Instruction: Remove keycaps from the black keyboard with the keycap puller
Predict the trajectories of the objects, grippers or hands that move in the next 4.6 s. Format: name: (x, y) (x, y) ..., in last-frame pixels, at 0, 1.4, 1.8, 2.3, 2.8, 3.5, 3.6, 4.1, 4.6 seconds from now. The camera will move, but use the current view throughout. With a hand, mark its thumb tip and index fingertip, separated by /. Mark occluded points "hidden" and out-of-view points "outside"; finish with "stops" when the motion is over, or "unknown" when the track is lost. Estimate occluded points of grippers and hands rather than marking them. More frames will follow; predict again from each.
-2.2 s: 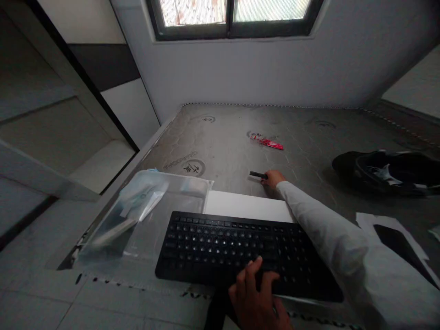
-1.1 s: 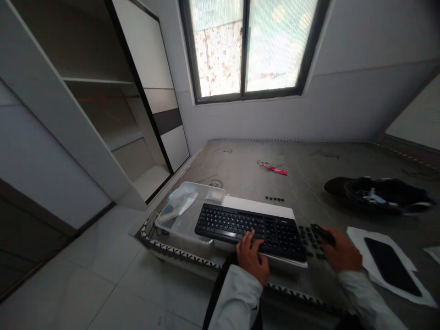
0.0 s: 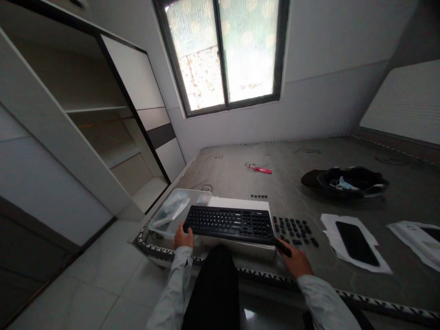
black keycap puller: (283, 247) (302, 246) (314, 252) (244, 199) (232, 196) (228, 197) (228, 196) (225, 197) (223, 203)
left hand: (188, 228)/(184, 221) (224, 218)/(222, 210) (219, 218)/(221, 211) (219, 218)/(223, 211) (218, 218)/(223, 212) (218, 218)/(223, 212) (218, 218)/(223, 212) (216, 216)/(219, 210) (216, 217)/(219, 211)
right hand: (279, 249)/(275, 239) (291, 242)/(294, 243) (299, 239)/(307, 250) (242, 194)/(241, 204) (230, 191)/(229, 201) (223, 198)/(226, 203) (222, 198)/(226, 203) (218, 198)/(222, 205) (216, 202)/(220, 211)

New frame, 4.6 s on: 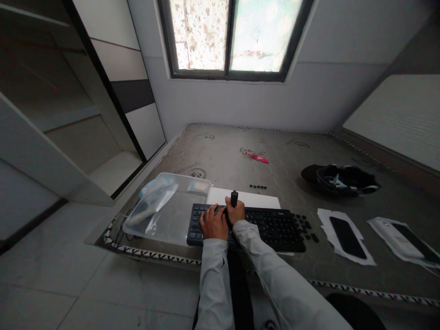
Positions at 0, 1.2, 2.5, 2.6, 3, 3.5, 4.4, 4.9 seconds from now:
black keycap puller: (234, 199) (237, 205) (251, 209) (251, 209) (254, 213) (315, 242) (316, 247) (326, 258)
left hand: (223, 215)/(225, 208) (223, 215)/(226, 208) (236, 215)/(236, 210) (236, 215)/(237, 210) (239, 216)/(239, 213) (246, 217)/(247, 210) (249, 236)/(249, 229) (247, 259)/(245, 248)
right hand: (226, 197)/(229, 209) (233, 211)/(235, 210) (241, 214)/(240, 211) (242, 214)/(241, 212) (247, 215)/(245, 214) (307, 234)/(301, 231) (313, 244)/(306, 237) (321, 255)/(309, 253)

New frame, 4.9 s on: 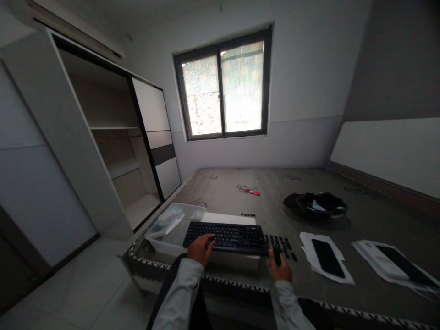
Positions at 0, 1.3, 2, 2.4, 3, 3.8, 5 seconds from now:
black keycap puller: (277, 256) (281, 255) (283, 258) (281, 256) (289, 251) (286, 247) (284, 246)
small black keycap: hidden hidden hidden hidden (233, 209) hidden (242, 214)
left hand: (212, 242)/(213, 237) (203, 252)/(208, 247) (201, 254)/(205, 249) (211, 232)/(214, 229) (234, 209)/(232, 207) (240, 212)/(239, 210) (241, 213)/(239, 211)
right hand: (269, 250)/(269, 256) (274, 250)/(275, 256) (276, 252)/(276, 258) (275, 250)/(275, 256) (280, 243)/(281, 254) (275, 240)/(275, 249) (274, 239)/(273, 248)

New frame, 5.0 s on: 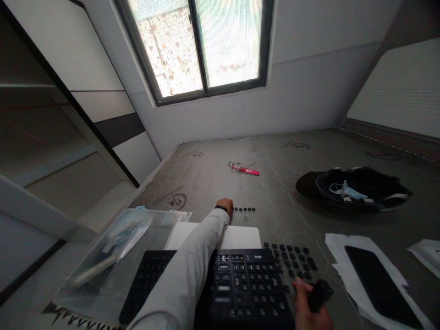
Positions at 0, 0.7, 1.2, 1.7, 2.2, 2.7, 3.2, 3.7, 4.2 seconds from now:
black keycap puller: (319, 295) (319, 296) (311, 304) (307, 324) outside outside outside outside outside
left hand: (233, 211)/(230, 207) (222, 206)/(219, 204) (152, 290)/(159, 274) outside/(121, 316) outside/(125, 324) outside/(120, 329) stops
right hand: (297, 280)/(294, 289) (300, 283)/(294, 290) (295, 292)/(293, 300) unknown

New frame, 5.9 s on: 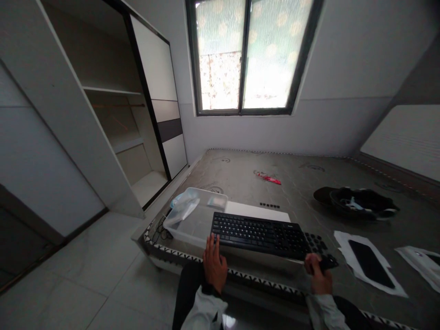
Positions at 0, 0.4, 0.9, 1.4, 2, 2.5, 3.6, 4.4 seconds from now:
black keycap puller: (326, 264) (297, 226) (271, 212) (263, 207) (256, 204) (255, 204) (247, 202) hidden
right hand: (312, 254)/(309, 261) (288, 218)/(288, 231) (265, 206)/(266, 217) (258, 200)/(259, 210) (251, 198)/(251, 209) (250, 199)/(251, 209) (239, 201)/(243, 210) unknown

